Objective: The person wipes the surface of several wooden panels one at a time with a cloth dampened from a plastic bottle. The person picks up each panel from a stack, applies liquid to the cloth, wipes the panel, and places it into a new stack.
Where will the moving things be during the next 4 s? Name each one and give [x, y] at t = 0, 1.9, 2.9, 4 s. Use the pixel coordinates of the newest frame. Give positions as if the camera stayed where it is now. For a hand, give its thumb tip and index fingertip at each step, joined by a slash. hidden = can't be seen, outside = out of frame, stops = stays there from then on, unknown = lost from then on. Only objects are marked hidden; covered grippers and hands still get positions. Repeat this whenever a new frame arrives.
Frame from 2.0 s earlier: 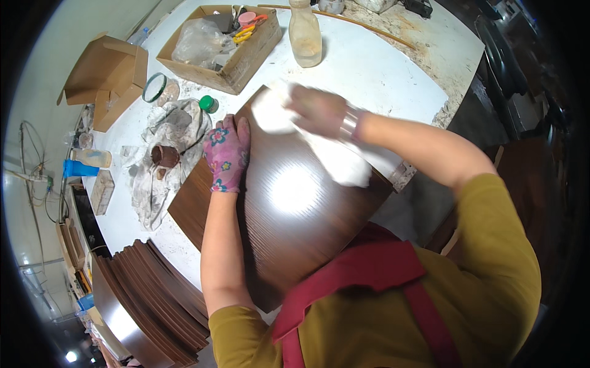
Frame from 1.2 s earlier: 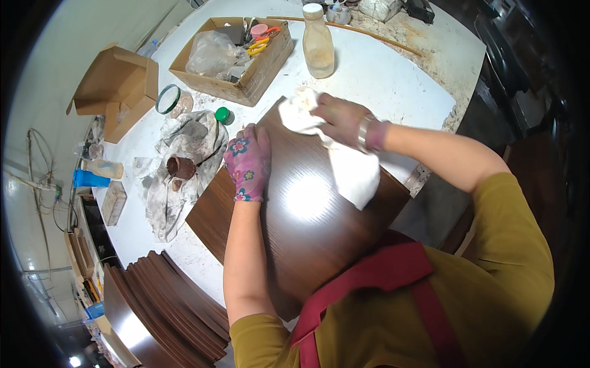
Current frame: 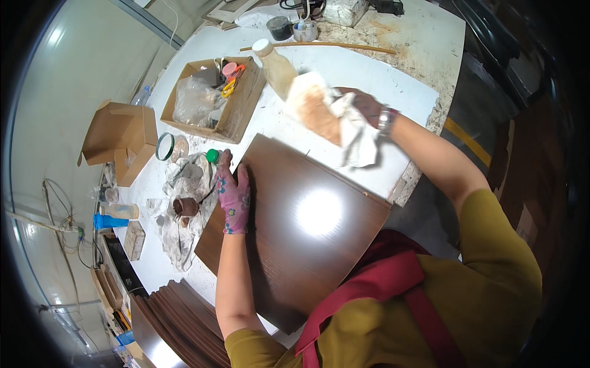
white wiping cloth: [330, 118] [366, 123] [267, 138] [251, 149]
plastic bottle with white cap: [278, 70] [305, 66] [271, 68] [271, 68]
left hand: [242, 164]/[227, 150] [314, 74]/[304, 53] [240, 199]/[224, 192] [315, 227]/[304, 203]
right hand: [336, 86]/[329, 92] [377, 106]/[358, 109] [259, 132]/[253, 126] [247, 153]/[243, 147]

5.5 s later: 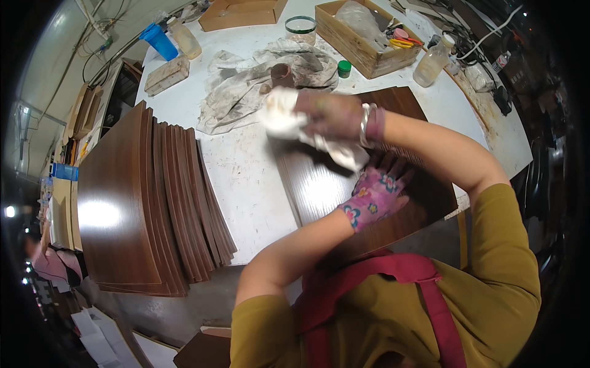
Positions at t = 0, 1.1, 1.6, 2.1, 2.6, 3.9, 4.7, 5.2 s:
white wiping cloth: [300, 127] [279, 116] [289, 114] [272, 177] [295, 211] [288, 283] [458, 191] [441, 160]
left hand: [405, 197]/[410, 170] [404, 218]/[407, 189] [403, 216]/[406, 185] [397, 213]/[401, 187] [407, 236]/[405, 203] [402, 234]/[403, 207] [309, 185]/[271, 170] [261, 133]/[243, 123]
right hand: [297, 131]/[289, 123] [277, 141]/[277, 140] [294, 125]/[290, 117] [285, 174]/[278, 169] [315, 217]/[306, 214] [289, 285]/[281, 275] [460, 181]/[461, 171] [434, 132]/[437, 122]

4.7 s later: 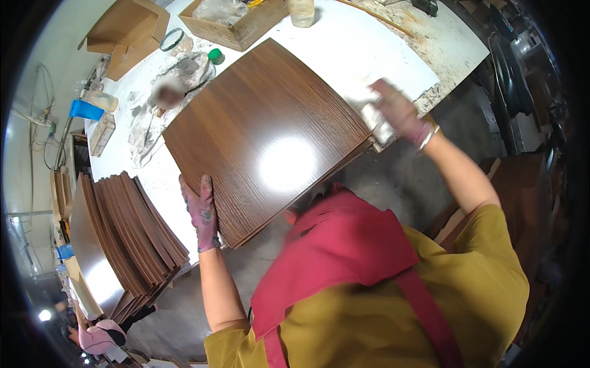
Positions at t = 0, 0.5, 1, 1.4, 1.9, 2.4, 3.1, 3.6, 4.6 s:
white wiping cloth: [376, 115] [345, 91] [325, 70] [386, 22] [330, 48] [292, 102] [214, 216] [310, 104] [262, 153]
glossy brown wooden panel: [263, 138] [261, 142] [242, 138] [211, 39] [270, 118] [246, 137] [251, 123] [258, 132] [258, 132]
left hand: [207, 176]/[183, 175] [165, 149]/[157, 147] [140, 115]/[147, 108] [34, 142]/[33, 109] [221, 231]/[225, 214] [182, 139]/[173, 141] [180, 149]/[178, 137] [167, 150]/[159, 136] [227, 79]/[212, 73]
right hand: [374, 103]/[370, 92] [317, 66]/[326, 55] [308, 61]/[315, 49] outside [341, 53]/[331, 38] [303, 121]/[282, 106] [235, 221]/[227, 217] [291, 88]/[297, 83] [258, 136]/[256, 136]

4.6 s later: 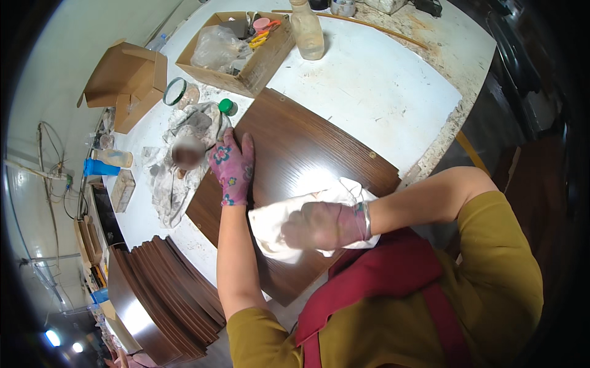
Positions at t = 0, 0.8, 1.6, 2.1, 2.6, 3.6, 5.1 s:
white wiping cloth: [300, 219] [339, 129] [295, 101] [299, 83] [258, 103] [287, 233] [367, 161]
left hand: [246, 136]/[227, 131] [237, 142]/[228, 137] [239, 140]/[231, 135] [234, 141]/[226, 136] [235, 138]/[230, 135] [206, 177]/[204, 174] [219, 163]/[208, 153]
right hand: [293, 203]/[291, 201] [327, 124]/[323, 114] [277, 91]/[271, 87] [291, 80]/[282, 74] [258, 98]/[248, 89] [293, 220]/[287, 219] [361, 162]/[346, 152]

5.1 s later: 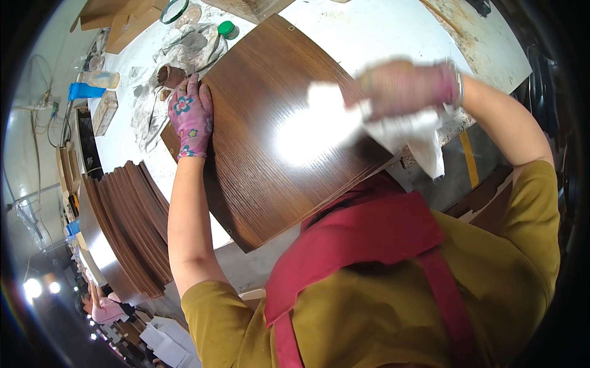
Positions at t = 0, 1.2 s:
white wiping cloth: [373, 120] [189, 112]
left hand: [207, 86]/[197, 74] [212, 163]/[192, 158]
right hand: [366, 119]/[351, 102] [200, 116]/[183, 113]

